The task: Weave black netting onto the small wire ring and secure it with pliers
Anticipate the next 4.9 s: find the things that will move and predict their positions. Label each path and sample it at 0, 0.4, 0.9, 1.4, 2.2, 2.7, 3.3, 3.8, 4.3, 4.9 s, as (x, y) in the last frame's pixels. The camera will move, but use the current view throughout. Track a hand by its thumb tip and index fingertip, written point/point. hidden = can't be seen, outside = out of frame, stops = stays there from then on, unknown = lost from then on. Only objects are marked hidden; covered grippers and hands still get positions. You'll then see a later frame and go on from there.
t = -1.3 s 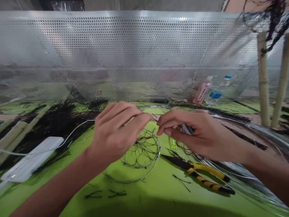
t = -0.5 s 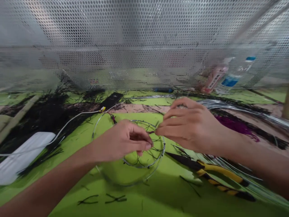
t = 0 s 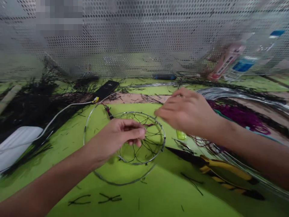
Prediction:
wire ring frame with black netting: (140, 139) (140, 139) (140, 139) (135, 139) (141, 141) (142, 142) (140, 142) (138, 144) (135, 145) (135, 145)
short silver tie wire: hidden (137, 149) (151, 149) hidden hidden hidden (149, 178) (145, 178) (144, 179) (142, 177)
left hand: (148, 133)/(146, 135) (142, 133)/(139, 128) (139, 178)/(142, 146) (129, 180)/(132, 170) (132, 184)/(146, 177) (130, 184)/(143, 180) (128, 179)/(141, 178) (132, 176)/(139, 178) (132, 179)/(138, 183) (133, 180)/(139, 182)
right hand: (165, 110)/(162, 117) (156, 112)/(155, 116) (148, 159)/(149, 159) (147, 161)/(144, 164) (150, 165)/(147, 174) (150, 167)/(146, 176) (153, 180)/(144, 172) (144, 190)/(145, 173) (140, 191)/(143, 169) (137, 190)/(137, 164)

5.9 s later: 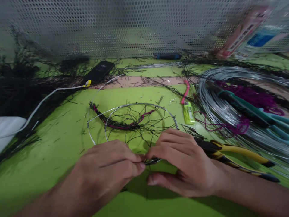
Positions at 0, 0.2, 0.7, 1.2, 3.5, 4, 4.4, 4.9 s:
left hand: (138, 167)/(141, 175) (141, 167)/(140, 174) (142, 162)/(142, 171) (149, 157)/(146, 161) unknown
right hand: (145, 183)/(147, 161) (149, 169)/(145, 165) (148, 160)/(147, 163) (151, 160)/(154, 168) (158, 175)/(157, 177) (160, 166)/(161, 179) (157, 166)/(152, 174) (156, 160)/(149, 165)

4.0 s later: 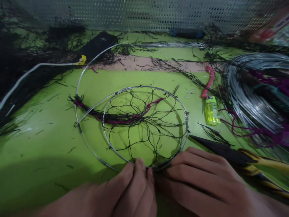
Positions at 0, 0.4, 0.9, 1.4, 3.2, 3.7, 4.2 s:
wire ring frame with black netting: (144, 127) (144, 125) (144, 124) (147, 127) (149, 133) (149, 133) (141, 131)
right hand: (180, 189)/(173, 197) (172, 183)/(162, 189) (169, 172)/(160, 178) (170, 177)/(167, 185) (187, 184)/(174, 197) outside (201, 200)/(201, 212)

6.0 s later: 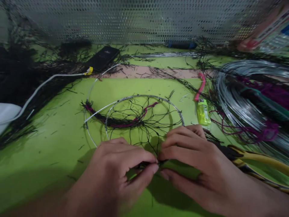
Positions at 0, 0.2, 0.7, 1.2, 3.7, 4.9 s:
wire ring frame with black netting: (144, 127) (144, 128) (144, 129) (146, 132) (150, 134) (145, 130)
left hand: (158, 161)/(160, 168) (161, 163)/(161, 172) (161, 161)/(162, 174) (152, 171)/(158, 156) unknown
right hand: (163, 165)/(163, 167) (161, 162)/(163, 171) (162, 162)/(163, 169) (170, 171)/(170, 179) (175, 170)/(174, 177) (170, 174)/(170, 181)

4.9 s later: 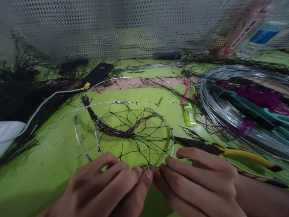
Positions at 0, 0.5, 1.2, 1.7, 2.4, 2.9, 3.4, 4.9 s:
wire ring frame with black netting: (134, 136) (136, 136) (134, 138) (134, 138) (135, 138) (134, 138) (138, 141) (136, 134)
short silver tie wire: (148, 168) (145, 174) (147, 175) (149, 178) (150, 174) (146, 177) hidden hidden
left hand: (138, 178)/(146, 182) (133, 164)/(140, 169) (127, 184)/(144, 177) unknown
right hand: (155, 172)/(158, 180) (155, 172)/(160, 178) (157, 175)/(155, 171) (153, 181)/(153, 174) (151, 182)/(153, 173) (152, 171)/(149, 181) (161, 171)/(149, 175) (155, 162)/(152, 169)

